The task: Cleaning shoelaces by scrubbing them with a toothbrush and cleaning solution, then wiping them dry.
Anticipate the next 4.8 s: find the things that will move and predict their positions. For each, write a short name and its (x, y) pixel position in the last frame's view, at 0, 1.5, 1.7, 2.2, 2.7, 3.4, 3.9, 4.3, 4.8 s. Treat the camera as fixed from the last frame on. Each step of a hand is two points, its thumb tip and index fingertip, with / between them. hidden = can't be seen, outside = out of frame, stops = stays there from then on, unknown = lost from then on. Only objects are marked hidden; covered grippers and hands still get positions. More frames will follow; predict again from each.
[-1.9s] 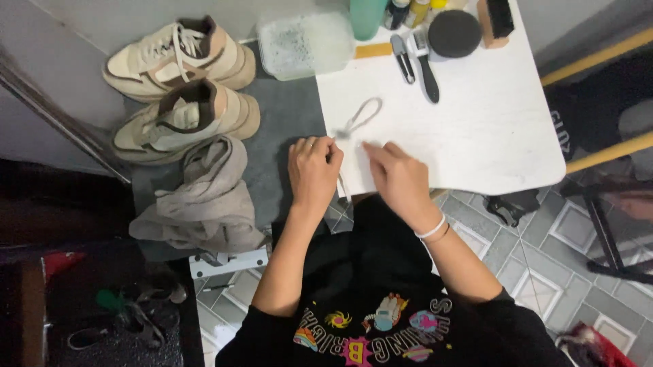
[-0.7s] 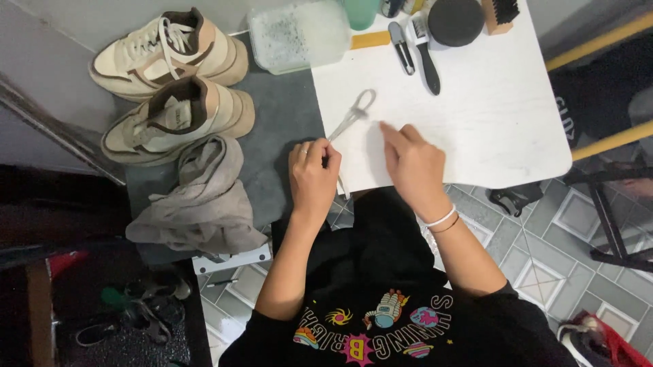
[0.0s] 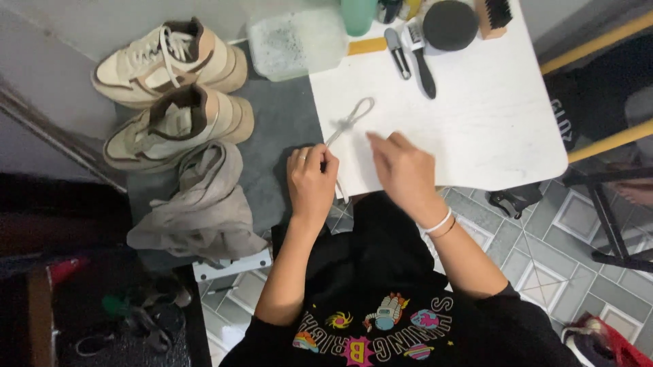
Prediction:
clear toothbrush with grey bristles: (364, 134) (365, 134) (364, 135) (368, 133) (355, 150) (359, 149) (363, 141) stops
right hand: (382, 143)/(372, 134) (377, 150)/(365, 143) (378, 148)/(369, 140) (382, 147)/(371, 139) (371, 159)/(361, 155) (372, 159)/(363, 156) (375, 156)/(367, 153) (374, 158)/(365, 153) (378, 153)/(370, 149)

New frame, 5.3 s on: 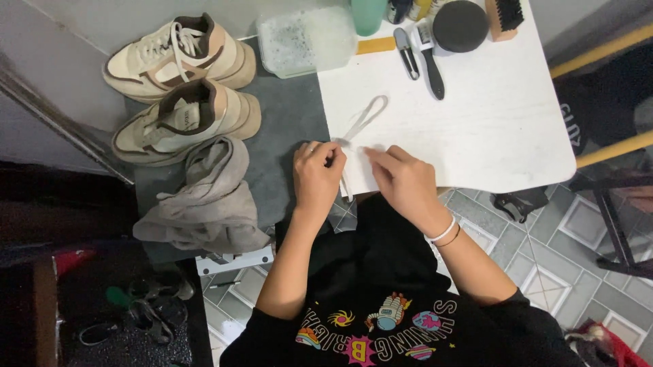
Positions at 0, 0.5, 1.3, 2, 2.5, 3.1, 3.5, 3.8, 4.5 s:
clear toothbrush with grey bristles: (361, 149) (363, 149) (381, 133) (376, 139) (374, 138) (386, 126) (370, 143) (371, 144) (375, 133)
right hand: (379, 159)/(372, 154) (380, 160)/(370, 156) (387, 155)/(380, 149) (384, 159)/(375, 152) (384, 158)/(376, 152) (396, 145)/(387, 136) (388, 153)/(380, 146) (388, 155)/(380, 145) (392, 144)/(383, 135)

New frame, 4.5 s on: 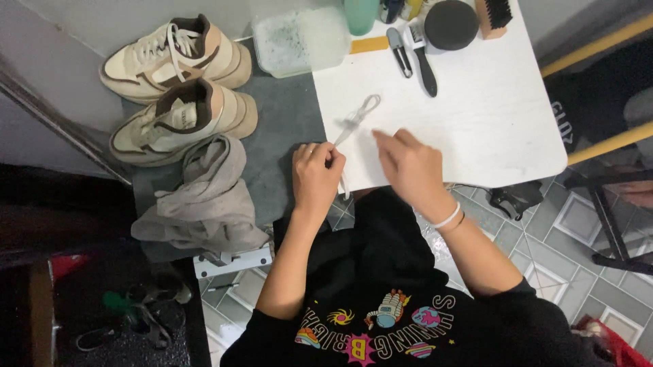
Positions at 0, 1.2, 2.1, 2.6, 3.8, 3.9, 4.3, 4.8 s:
clear toothbrush with grey bristles: (370, 131) (361, 146) (366, 143) (373, 135) (379, 129) (386, 119) (367, 140) (382, 124)
right hand: (387, 142)/(378, 134) (379, 154)/(370, 148) (382, 151)/(373, 147) (386, 146)/(379, 141) (388, 148)/(379, 141) (397, 136)/(388, 128) (383, 150)/(375, 142) (391, 144)/(382, 135)

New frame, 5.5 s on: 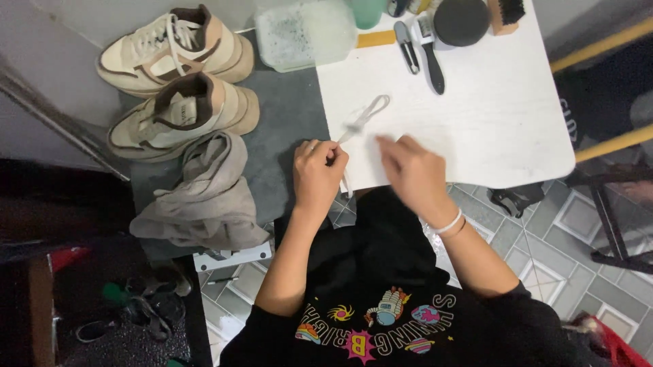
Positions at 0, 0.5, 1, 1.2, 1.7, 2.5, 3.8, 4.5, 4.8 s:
right hand: (383, 155)/(374, 149) (383, 160)/(373, 154) (381, 158)/(373, 154) (384, 156)/(374, 151) (383, 156)/(376, 151) (386, 157)/(380, 151) (381, 157)/(374, 150) (391, 144)/(383, 137) (389, 149)/(382, 142)

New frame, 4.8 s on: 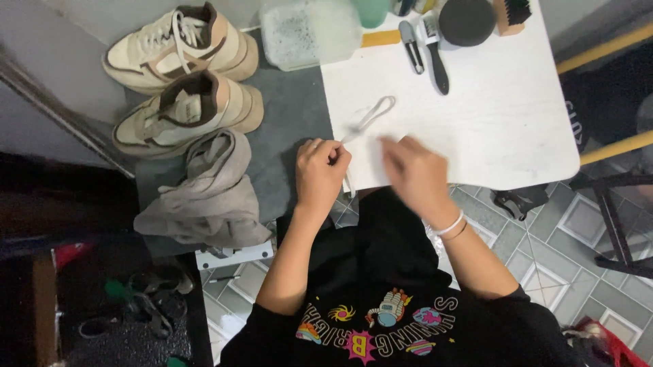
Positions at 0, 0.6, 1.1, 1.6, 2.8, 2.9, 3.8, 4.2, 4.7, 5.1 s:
clear toothbrush with grey bristles: (377, 138) (372, 139) (383, 77) (345, 34) (377, 108) (377, 130) (382, 134) (368, 147) (374, 138) (376, 136)
right hand: (393, 146)/(386, 139) (384, 153)/(376, 148) (398, 91)/(389, 84) (372, 43)/(374, 54) (388, 124)/(383, 107) (388, 145)/(380, 132) (391, 158)/(381, 148) (385, 158)/(377, 147) (390, 151)/(381, 140) (386, 159)/(379, 153)

